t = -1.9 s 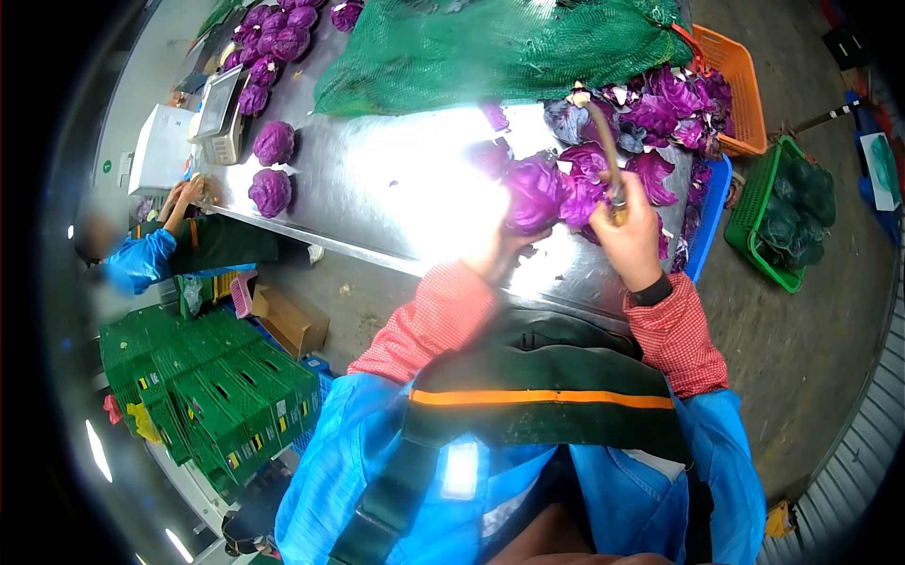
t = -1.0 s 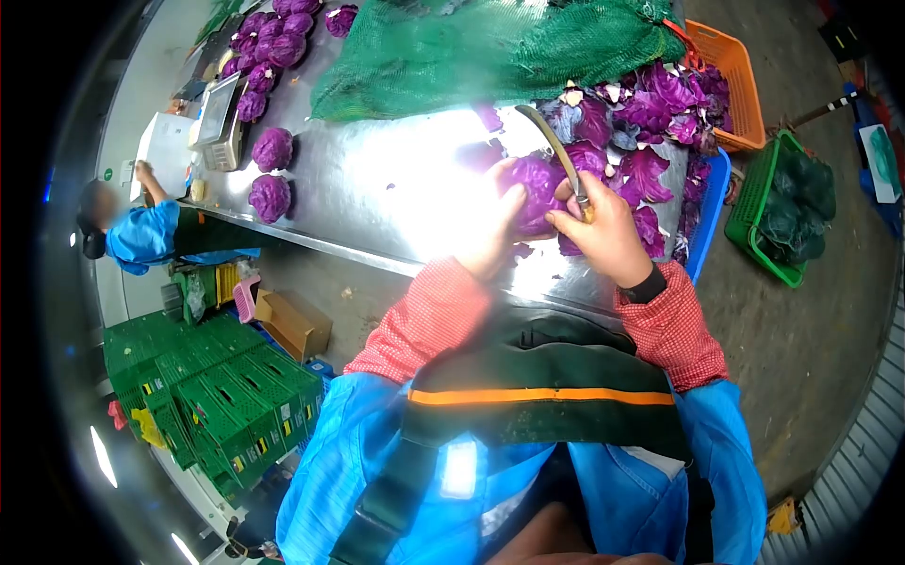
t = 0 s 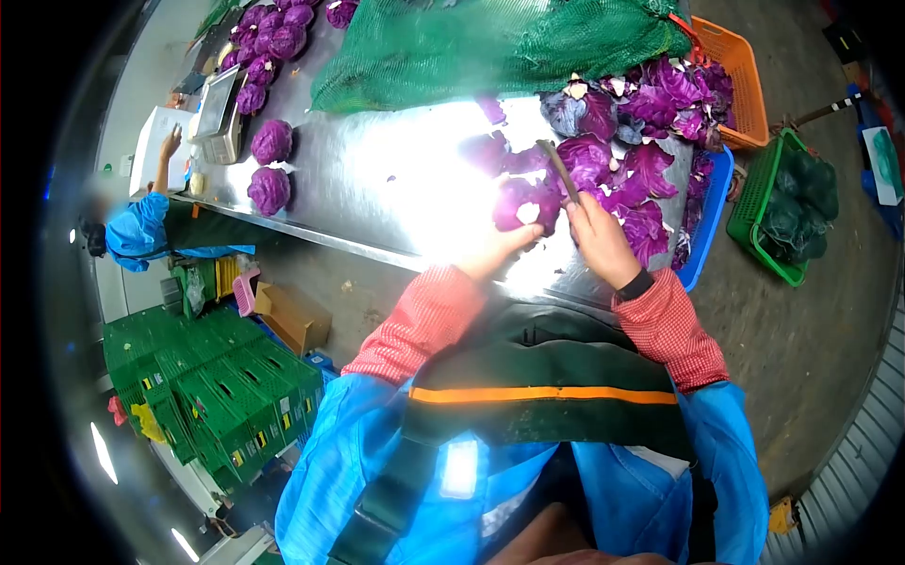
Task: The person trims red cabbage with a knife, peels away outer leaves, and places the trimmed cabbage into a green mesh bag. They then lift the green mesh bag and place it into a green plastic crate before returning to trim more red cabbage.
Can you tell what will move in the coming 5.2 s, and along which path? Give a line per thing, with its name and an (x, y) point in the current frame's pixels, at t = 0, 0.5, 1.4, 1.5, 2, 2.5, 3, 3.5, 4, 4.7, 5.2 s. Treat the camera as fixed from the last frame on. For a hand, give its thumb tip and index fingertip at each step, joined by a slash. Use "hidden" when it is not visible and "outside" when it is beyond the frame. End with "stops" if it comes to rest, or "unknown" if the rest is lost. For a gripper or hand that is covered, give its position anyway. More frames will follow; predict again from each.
bright purple peeled cabbage: (525, 208) (526, 206) (650, 198) (709, 199) hidden hidden hidden hidden hidden hidden hidden
curved knife: (564, 178) (556, 204) hidden hidden hidden hidden (580, 8) (511, 71) (323, 150) (333, 157) (333, 157)
pile of loose purple cabbage leaves: (622, 153) (622, 153) (622, 153) (622, 153) (650, 144) (703, 90) (681, 176) (673, 200) stops
left hand: (545, 234)/(516, 181) (543, 207)/(530, 198) (636, 231)/(630, 146) (673, 251)/(673, 150) (594, 132)/(563, 92) (669, 106)/(668, 92) outside (543, 122)/(544, 98) (311, 142)/(342, 148) (653, 398)/(660, 379) (748, 412)/(752, 397)
right hand: (570, 206)/(569, 213) (569, 213)/(580, 219) (696, 210)/(702, 200) (745, 219)/(748, 212) (620, 245)/(624, 248) (724, 181)/(712, 187) (573, 33)/(566, 36) (525, 117)/(524, 102) (494, 297)/(502, 298) (635, 456)/(632, 435) (729, 440)/(728, 424)

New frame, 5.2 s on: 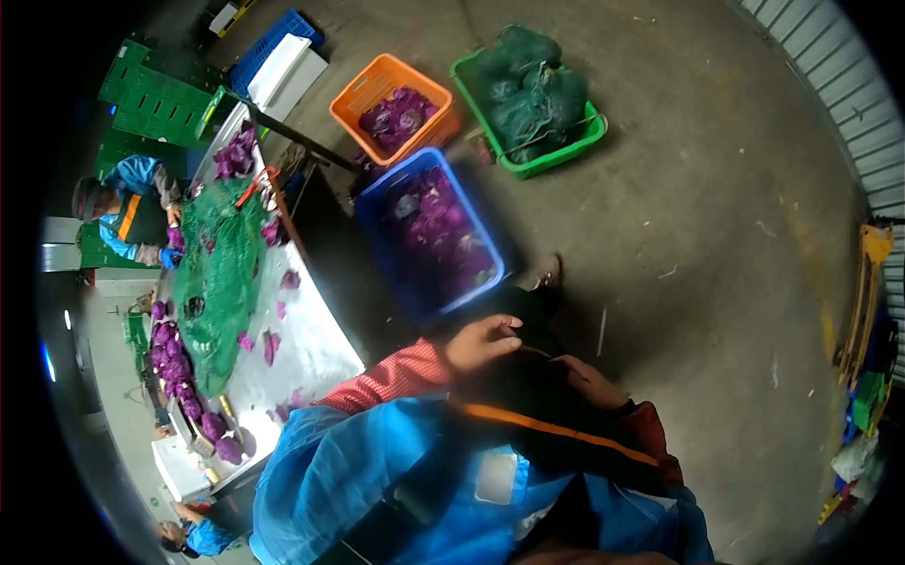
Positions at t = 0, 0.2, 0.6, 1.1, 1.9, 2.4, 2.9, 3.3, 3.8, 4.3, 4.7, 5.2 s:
green mesh bag full of cabbages: (529, 96) (529, 96) (529, 96) (529, 96) (526, 90) (532, 105) (531, 109) (534, 112) (539, 105) (561, 73) (574, 37) (592, 40)
left hand: (516, 344)/(521, 322) (569, 237)/(567, 221) (607, 116)/(594, 122) (570, 99)/(551, 111) (551, 79)/(534, 91) (529, 129)/(533, 150) (521, 128)/(544, 147) (526, 141)/(543, 157) (542, 131)/(553, 145) (554, 99)/(559, 102) (556, 52)/(560, 65) (622, 74)/(619, 81)
right hand: (561, 375)/(552, 361) (620, 286)/(612, 289) (682, 154)/(679, 161) (611, 40)/(613, 41) (494, 43)/(494, 34) (489, 49)/(497, 44) (489, 56)/(487, 47) (489, 54)/(485, 45) (517, 44)/(522, 45) outside/(556, 3) outside outside

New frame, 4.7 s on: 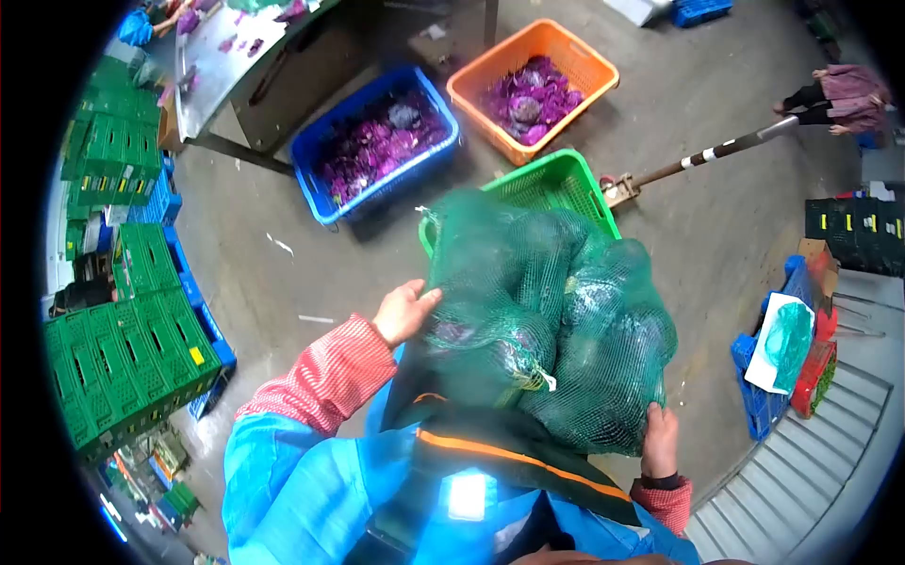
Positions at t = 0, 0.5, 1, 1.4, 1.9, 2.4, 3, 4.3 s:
green mesh bag full of cabbages: (544, 318) (491, 361) (344, 383) (224, 347) (160, 288) (159, 251) (128, 148) (263, 29)
left hand: (439, 292)/(435, 294) (334, 375)/(340, 368) (245, 448)/(249, 440) (190, 421)/(194, 416) (148, 368)/(152, 367) (140, 321)/(143, 319) (99, 222)/(100, 219) outside
right hand: (654, 401)/(645, 414) (592, 495)/(580, 485) (444, 515)/(440, 504) (224, 399)/(236, 391) (132, 242)/(141, 239) (127, 206)/(132, 201) (94, 126)/(99, 124) (178, 32)/(174, 32)

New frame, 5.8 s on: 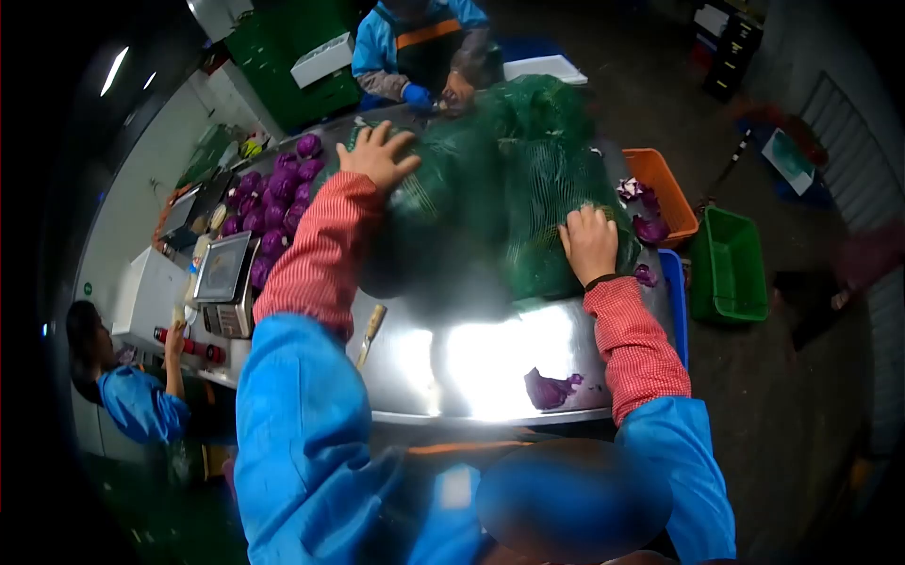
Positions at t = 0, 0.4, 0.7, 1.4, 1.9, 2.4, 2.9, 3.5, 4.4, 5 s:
curved knife: (369, 336) (369, 336) (377, 341) (401, 358) (428, 375) (530, 360) (577, 394) (560, 337) (481, 240) (434, 185)
green mesh bag full of cabbages: (488, 205) (459, 236) (468, 230) (468, 230) (468, 230) (468, 230) (468, 230) (468, 230) (446, 245) (469, 238)
left hand: (415, 162)/(408, 135) (334, 277)/(316, 259) (361, 344)/(353, 338) (353, 320)/(334, 320) (408, 387)/(408, 369) (528, 421)/(534, 396) outside (453, 348)/(481, 324) (305, 241)/(308, 236) (309, 258)/(310, 246)
right hand: (564, 227)/(574, 223) (562, 229)/(570, 225) (493, 319)/(492, 312) (472, 387)/(477, 382) (448, 359)/(442, 383) (540, 370)/(530, 381) (586, 416)/(571, 419) (544, 365)/(553, 351) (351, 195)/(361, 193) (453, 188)/(469, 185)

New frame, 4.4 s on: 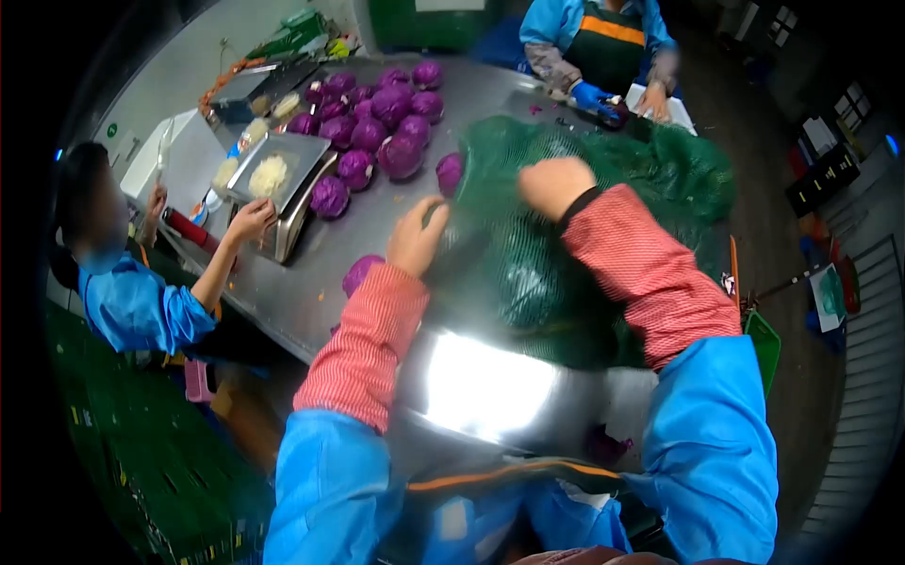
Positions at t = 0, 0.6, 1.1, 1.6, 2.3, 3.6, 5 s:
curved knife: (672, 330) (646, 243) (646, 249) (684, 257) (732, 269) (757, 300) (732, 407)
green mesh bag full of cabbages: (544, 254) (570, 259) (565, 261) (555, 261) (584, 264) (592, 285) (591, 298)
left hand: (444, 210)/(440, 199) (439, 232)/(440, 214) (435, 236)/(434, 216) (432, 249)/(434, 226) (608, 282)/(610, 247) (672, 413)/(674, 408) (618, 432)/(621, 420)
right hand: (529, 185)/(538, 188) (662, 257)/(675, 261) (665, 262)/(669, 265) (640, 248)/(644, 249) (728, 278)/(732, 279) (761, 310)/(764, 312) (720, 416)/(719, 421)

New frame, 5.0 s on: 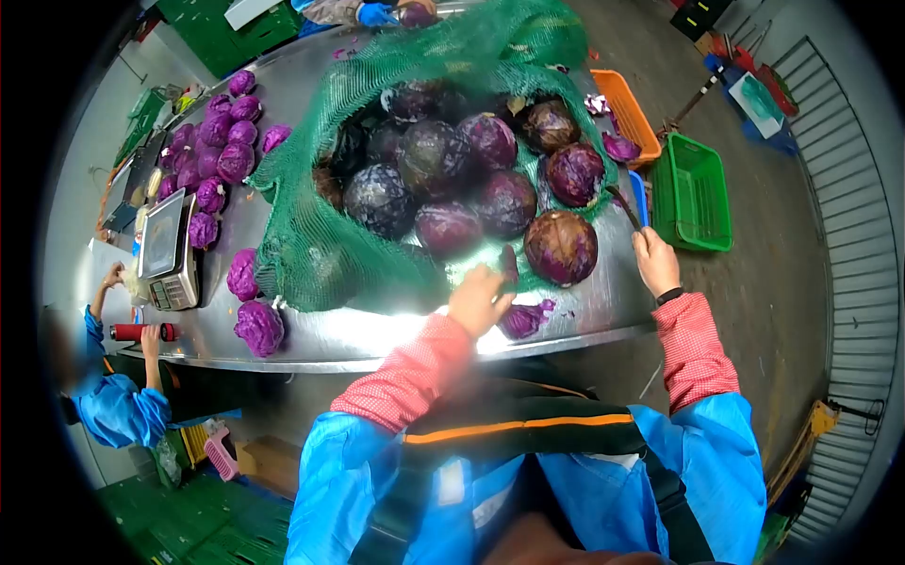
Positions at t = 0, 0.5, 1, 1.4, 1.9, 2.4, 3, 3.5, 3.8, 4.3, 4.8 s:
curved knife: (628, 213) (595, 245) (632, 198) (627, 234) (630, 250) (632, 246) (628, 245) (621, 222) (754, 182) (635, 257) (637, 217)
dark brownish red cabbage: (560, 247) (565, 247) (616, 249) (612, 245) (631, 254) (637, 245) (621, 272) (631, 263) (639, 266) stops
left hand: (508, 296)/(505, 281) (535, 224)/(547, 235) (590, 273)/(576, 272) (617, 251)/(575, 209) (648, 267)/(603, 223) (649, 261)/(621, 213) (625, 299)/(599, 242) (649, 286)/(612, 246) (653, 277)/(625, 237) (656, 270)/(631, 241) (645, 292)/(625, 249)
right hand: (636, 234)/(641, 240) (597, 261)/(594, 257) (637, 216)/(627, 221) (634, 262)/(628, 251) (640, 265)/(642, 262) (651, 256)/(652, 254) (631, 259)/(628, 263) (637, 239)/(626, 233) (738, 199)/(725, 199) (653, 270)/(654, 273) (639, 237)/(640, 232)

